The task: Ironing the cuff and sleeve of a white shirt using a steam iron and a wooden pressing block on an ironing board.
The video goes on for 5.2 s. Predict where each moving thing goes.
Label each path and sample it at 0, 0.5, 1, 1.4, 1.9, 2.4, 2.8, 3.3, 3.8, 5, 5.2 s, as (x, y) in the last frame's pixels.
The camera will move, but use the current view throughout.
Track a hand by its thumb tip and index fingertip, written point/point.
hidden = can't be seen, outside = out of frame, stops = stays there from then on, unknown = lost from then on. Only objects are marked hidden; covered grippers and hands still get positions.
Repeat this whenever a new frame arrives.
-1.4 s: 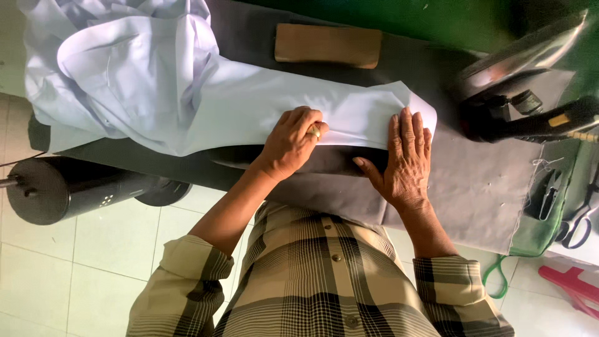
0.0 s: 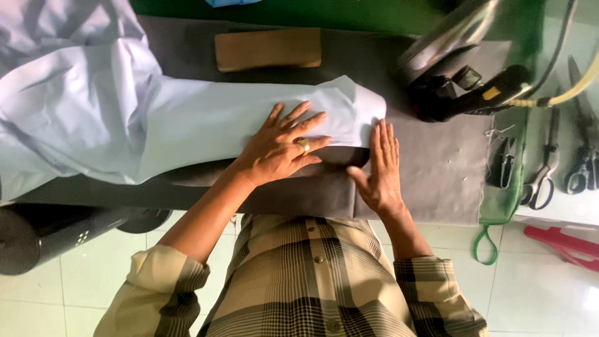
black and silver steam iron: (461, 64) (454, 55) (358, 132) (321, 121) (285, 110) (223, 118) (234, 119) (343, 120) (375, 121) (283, 130) (270, 133)
left hand: (323, 162)/(320, 146) (319, 169)/(326, 140) (300, 161)/(264, 105) (215, 141)/(198, 108) (179, 143)/(170, 118) (150, 147)/(160, 118) (153, 123)/(160, 86) (233, 137)/(231, 109) (236, 138)/(230, 108) (226, 155)/(212, 119) (221, 156)/(204, 117)
right hand: (352, 164)/(385, 128) (443, 70)/(459, 79) (319, 119)/(361, 116) (286, 116)/(325, 102) (262, 98)/(279, 90) (189, 113)/(212, 100) (210, 115)/(227, 114) (325, 104)/(351, 99) (363, 96)/(388, 92) (268, 123)/(289, 113) (255, 123)/(277, 119)

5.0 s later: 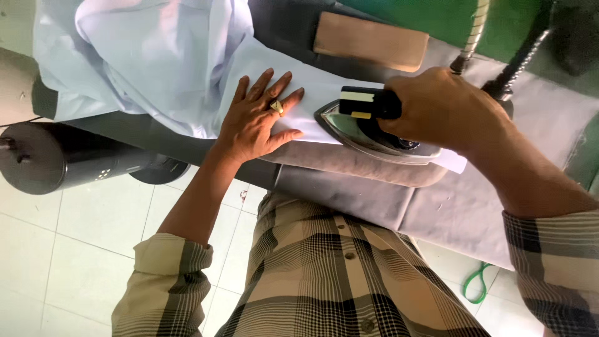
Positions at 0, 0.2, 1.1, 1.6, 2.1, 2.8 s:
black and silver steam iron: (384, 126) (370, 126) (450, 144) (449, 141) (465, 148) (408, 134)
left hand: (302, 135)/(300, 94) (296, 133)/(291, 90) (297, 131)/(301, 87) (347, 152)/(364, 104) (346, 149)/(363, 102) (319, 147)/(324, 92)
right hand: (378, 116)/(397, 111) (365, 112)/(382, 114) (451, 122)/(465, 124) (455, 116)/(464, 124) (471, 123)/(482, 127) (393, 127)/(410, 122)

